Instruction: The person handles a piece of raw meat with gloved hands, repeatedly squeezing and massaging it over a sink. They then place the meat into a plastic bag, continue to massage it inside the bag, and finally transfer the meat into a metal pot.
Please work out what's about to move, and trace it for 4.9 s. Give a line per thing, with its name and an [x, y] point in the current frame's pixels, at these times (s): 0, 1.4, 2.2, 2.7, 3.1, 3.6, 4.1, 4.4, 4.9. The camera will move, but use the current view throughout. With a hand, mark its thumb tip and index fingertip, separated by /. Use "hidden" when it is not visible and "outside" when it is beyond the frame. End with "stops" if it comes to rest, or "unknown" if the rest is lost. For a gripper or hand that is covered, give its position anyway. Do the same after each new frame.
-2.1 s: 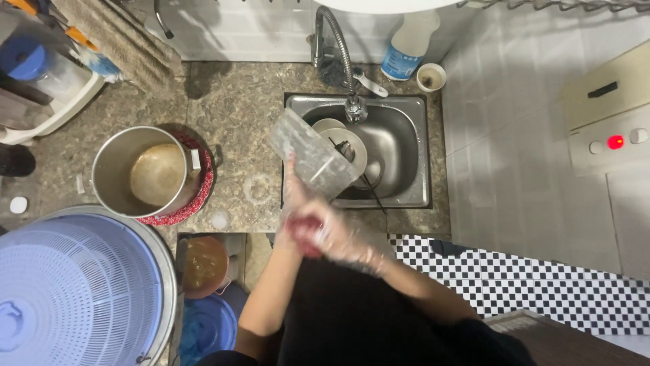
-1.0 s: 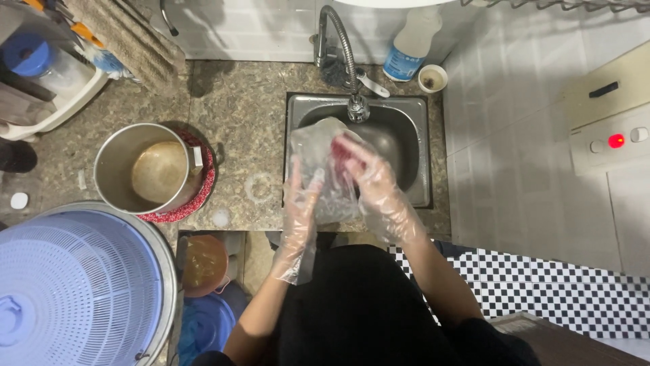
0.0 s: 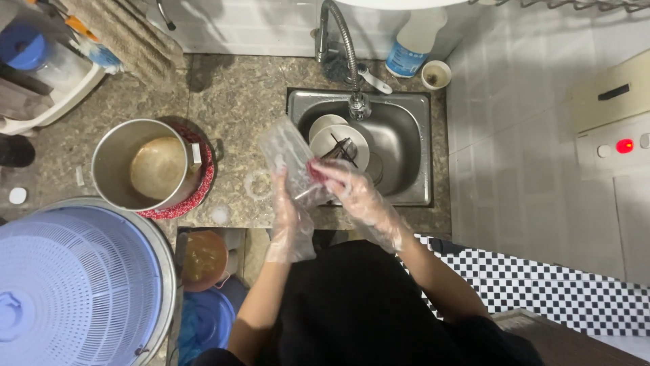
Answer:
clear plastic container: [295, 163] [337, 164] [385, 134] stops
red mesh scrubbing cloth: [318, 171] [415, 169] [377, 189] [251, 182] [213, 188] [220, 160] [232, 131] [333, 149] [425, 156]
metal pot with two handles: [144, 166] [144, 166] [144, 166] [144, 166] [144, 166] [156, 161] [136, 123] [244, 102] [336, 120]
left hand: [284, 166]/[284, 159] [315, 156]/[341, 163] [340, 169]/[349, 171] [245, 183]/[253, 174] [183, 194]/[192, 186] [117, 178]/[124, 189] [90, 150]/[85, 144] [193, 149]/[185, 146] [262, 140]/[265, 130]
right hand: [326, 182]/[314, 165] [425, 160]/[412, 158] [384, 176]/[384, 168] [247, 183]/[248, 164] [221, 167]/[214, 170] [203, 146]/[208, 146] [218, 123]/[224, 119] [321, 141]/[329, 134] [407, 145]/[416, 139]

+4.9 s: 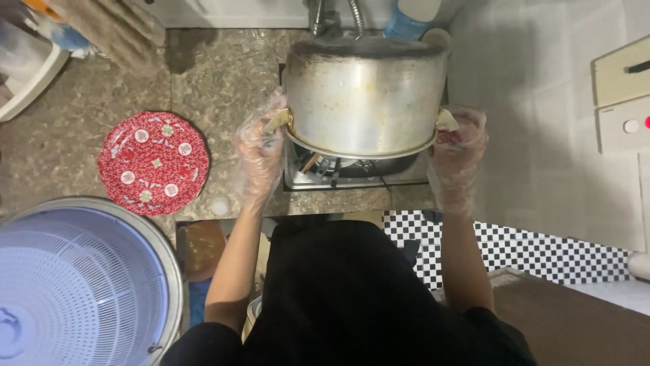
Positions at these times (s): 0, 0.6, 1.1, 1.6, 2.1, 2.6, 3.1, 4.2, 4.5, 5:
red mesh scrubbing cloth: [452, 135] [408, 134] [379, 125] [298, 160] [292, 143] [301, 151] [302, 150] [305, 197] [284, 165] [272, 154]
metal pot with two handles: [364, 99] [354, 143] [348, 173] [316, 155] [321, 164] [301, 166] [298, 168] [298, 154] [322, 160] [314, 157]
left hand: [278, 121]/[282, 110] [314, 164]/[290, 113] [296, 175]/[293, 134] [274, 166]/[266, 144] [282, 176]/[269, 150] [261, 178]/[253, 152] [255, 178]/[248, 152] [257, 172]/[256, 161] [280, 178]/[280, 175] [271, 178]/[270, 170]
right hand: [431, 123]/[444, 117] [388, 138]/[389, 122] [361, 137]/[356, 120] [306, 176]/[295, 140] [282, 162]/[278, 150] [268, 177]/[256, 166] [313, 179]/[296, 166] [290, 197]/[293, 197] [283, 162]/[282, 163] [274, 151]/[268, 145]

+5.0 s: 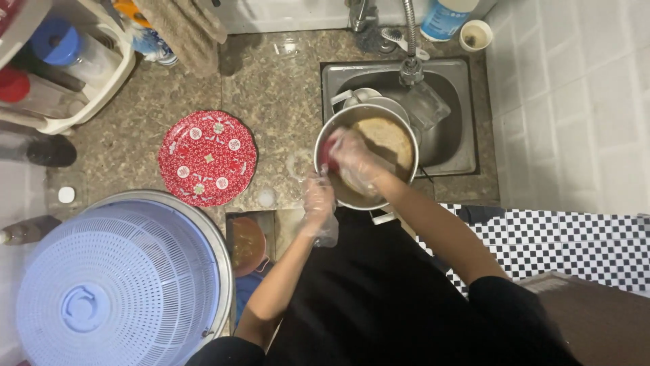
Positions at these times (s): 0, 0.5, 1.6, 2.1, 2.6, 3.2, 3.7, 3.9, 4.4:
red mesh scrubbing cloth: [330, 153] [319, 159] [374, 162] [390, 152] [371, 130] [372, 133] [366, 131] [343, 161] [349, 129]
metal pot with two handles: [366, 157] [358, 136] [352, 154] [327, 144] [356, 155] [319, 147] [332, 155] [322, 153] [329, 144]
left hand: [324, 178]/[323, 170] [321, 168]/[315, 157] [307, 147]/[314, 143] [289, 155]/[286, 146] [329, 165]/[334, 167] [321, 176]/[348, 170] [332, 177]/[351, 174] [331, 181]/[349, 177] [326, 185]/[343, 183]
right hand: [332, 149]/[327, 144] [328, 162]/[323, 162] [363, 191]/[356, 183] [377, 169]/[371, 156] [361, 166]/[354, 156] [375, 151]/[368, 138] [355, 146]/[360, 122] [349, 188]/[349, 175] [351, 153]/[346, 139]

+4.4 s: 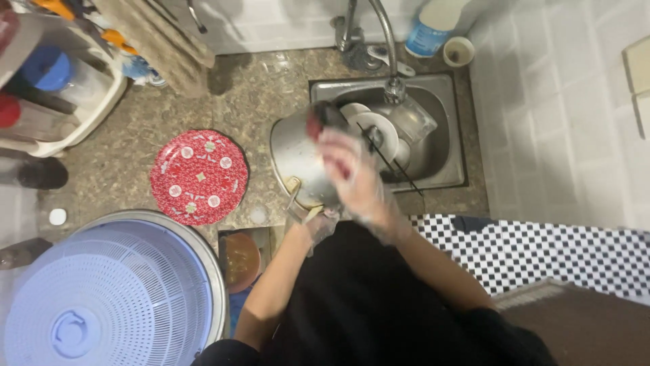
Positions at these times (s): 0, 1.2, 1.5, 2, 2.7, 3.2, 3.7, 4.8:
red mesh scrubbing cloth: [325, 140] [394, 112] [365, 159] [346, 166] [350, 154] [339, 132] [377, 166] [398, 153]
metal pot with two handles: [315, 156] [337, 158] [306, 154] [292, 162] [304, 170] [316, 133] [340, 146] [328, 158]
left hand: [314, 196]/[331, 193] [327, 174]/[357, 172] [331, 171]/[359, 166] [346, 170]/[359, 160] [328, 192]/[341, 184] [322, 181]/[334, 174] [340, 183]/[352, 181] [294, 170]/[300, 174]
right hand: [328, 163]/[322, 150] [403, 109]/[398, 88] [364, 143]/[363, 127] [350, 145]/[350, 143] [355, 173]/[346, 151] [339, 159]/[330, 127] [371, 163]/[387, 146] [387, 143]/[387, 142]

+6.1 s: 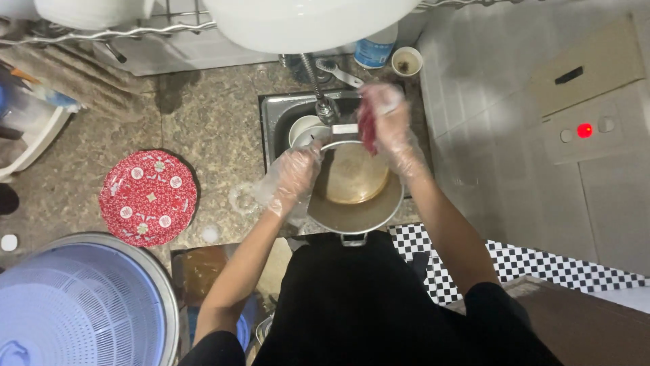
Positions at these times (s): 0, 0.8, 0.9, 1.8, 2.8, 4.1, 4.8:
red mesh scrubbing cloth: [369, 122] [431, 129] [421, 131] [218, 210] [235, 212] [168, 196] [154, 197]
metal pot with two handles: [355, 187] [386, 98] [388, 92] [285, 182] stops
red patterned plate: [148, 198] [148, 198] [148, 198] [153, 196] [163, 191] [220, 170] [174, 179]
left hand: [316, 149]/[323, 141] [336, 123]/[334, 120] [338, 118]/[338, 110] [163, 213]/[152, 218] [153, 226]/[137, 220] [200, 194]/[204, 196] [188, 198]/[213, 193]
right hand: [369, 92]/[360, 96] [424, 109]/[417, 110] [414, 111]/[407, 112] [250, 206]/[242, 186] [274, 194]/[269, 187] [220, 193]/[217, 173] [257, 184]/[250, 177]

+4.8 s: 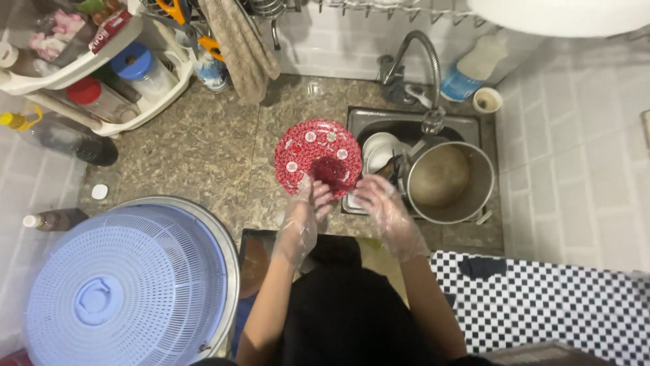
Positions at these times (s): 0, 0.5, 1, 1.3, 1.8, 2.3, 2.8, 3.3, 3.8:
left hand: [307, 181]/[322, 184] [290, 195]/[308, 185] [288, 201]/[302, 190] [289, 204]/[304, 193] stops
right hand: [373, 184]/[364, 177] [378, 188]/[359, 184] [387, 188]/[367, 182] stops

